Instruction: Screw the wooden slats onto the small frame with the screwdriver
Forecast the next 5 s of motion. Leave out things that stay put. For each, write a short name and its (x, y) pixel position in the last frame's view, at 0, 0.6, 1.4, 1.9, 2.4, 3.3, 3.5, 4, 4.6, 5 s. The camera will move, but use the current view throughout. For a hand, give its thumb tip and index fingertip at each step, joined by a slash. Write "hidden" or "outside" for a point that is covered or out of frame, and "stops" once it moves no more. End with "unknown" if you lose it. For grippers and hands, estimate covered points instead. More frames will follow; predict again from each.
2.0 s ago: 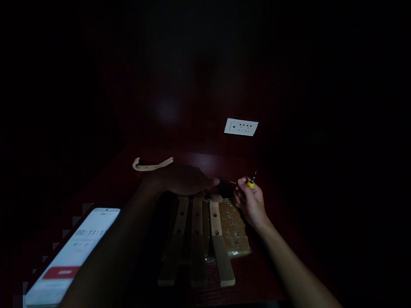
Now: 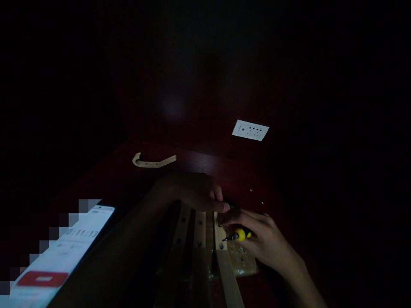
yellow and black screwdriver: (239, 234) (236, 236) (233, 237) (260, 203) (251, 189) (240, 189) (238, 188) (237, 188) (241, 190) (242, 190)
left hand: (229, 210)/(221, 211) (228, 208)/(219, 213) (229, 208)/(217, 215) (231, 195)/(224, 196) (215, 232)/(212, 234) (219, 230)/(226, 230) (223, 230)/(229, 228) (227, 231)/(222, 226) (222, 230)/(222, 222) (219, 228)/(221, 221)
right hand: (229, 233)/(224, 227) (229, 232)/(224, 228) (228, 235)/(221, 227) (269, 195)/(251, 197) (256, 187)/(249, 185) (245, 190)/(237, 187) (244, 190)/(235, 187) (244, 189)/(234, 187) (246, 190)/(237, 191) (247, 189)/(238, 191)

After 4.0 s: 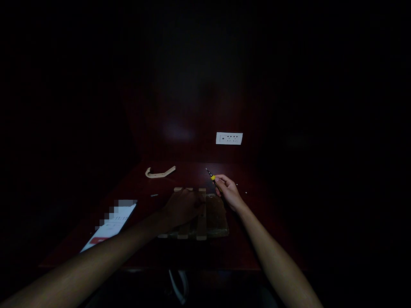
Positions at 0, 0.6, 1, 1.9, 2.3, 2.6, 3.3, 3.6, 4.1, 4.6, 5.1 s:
yellow and black screwdriver: (213, 179) (215, 180) (216, 180) (212, 187) (210, 188) (210, 188) stops
right hand: (216, 178)/(213, 180) (217, 178)/(214, 181) (218, 178)/(215, 181) (204, 200)/(204, 189) (203, 201)/(203, 190) (203, 200)/(203, 191) stops

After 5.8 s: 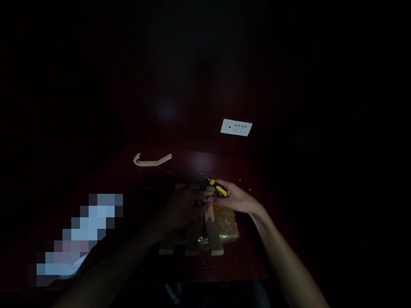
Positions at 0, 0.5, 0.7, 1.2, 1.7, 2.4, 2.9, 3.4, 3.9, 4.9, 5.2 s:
yellow and black screwdriver: (215, 185) (215, 185) (214, 184) (214, 184) (214, 185) (223, 177) (245, 170) (224, 186) (219, 186) (202, 187) (208, 186)
right hand: (209, 201)/(207, 192) (210, 201)/(206, 191) (210, 201)/(206, 192) (209, 202)/(203, 189) (210, 203)/(203, 190) (226, 178)/(214, 178) (249, 161)/(248, 166) (217, 187)/(223, 189) (212, 191)/(219, 193) (196, 195)/(192, 190) (209, 193)/(205, 189)

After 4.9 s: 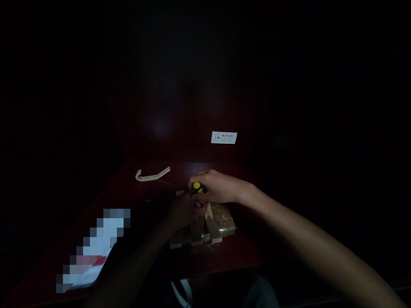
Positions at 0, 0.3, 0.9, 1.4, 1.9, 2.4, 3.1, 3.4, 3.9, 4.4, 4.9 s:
yellow and black screwdriver: (199, 189) (204, 188) (209, 187) (208, 189) (208, 191) (209, 190) stops
left hand: (205, 205)/(202, 211) (207, 206)/(206, 212) (207, 205)/(207, 210) (209, 204)/(206, 214) (208, 204)/(204, 214) (208, 206)/(206, 212) (208, 204)/(209, 207) stops
right hand: (195, 196)/(192, 192) (206, 194)/(202, 191) (204, 191)/(210, 192) (210, 194)/(206, 191) (205, 191)/(211, 186) (209, 193)/(209, 188) (211, 192)/(209, 186) (210, 191)/(208, 185) (213, 195)/(210, 189) (205, 194)/(219, 195) (206, 192)/(209, 183)

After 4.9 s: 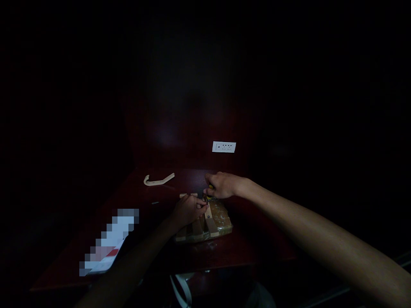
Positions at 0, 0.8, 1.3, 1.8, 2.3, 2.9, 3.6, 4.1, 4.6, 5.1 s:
right hand: (206, 194)/(209, 187) (204, 191)/(213, 195) (209, 196)/(207, 192) (207, 194)/(212, 189) (206, 194)/(212, 191) (205, 194)/(211, 191) (209, 195)/(206, 191) (210, 195)/(216, 197) (210, 198)/(208, 191) (207, 198)/(207, 191)

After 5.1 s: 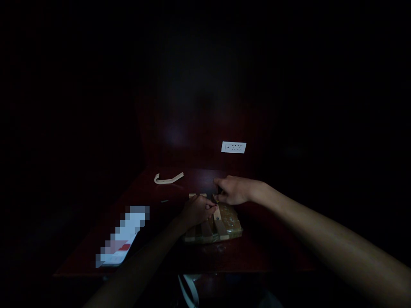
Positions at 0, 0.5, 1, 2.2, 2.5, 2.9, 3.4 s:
right hand: (217, 199)/(217, 192) (219, 198)/(217, 192) (220, 197)/(218, 193) (213, 194)/(223, 200) (219, 197)/(214, 190) stops

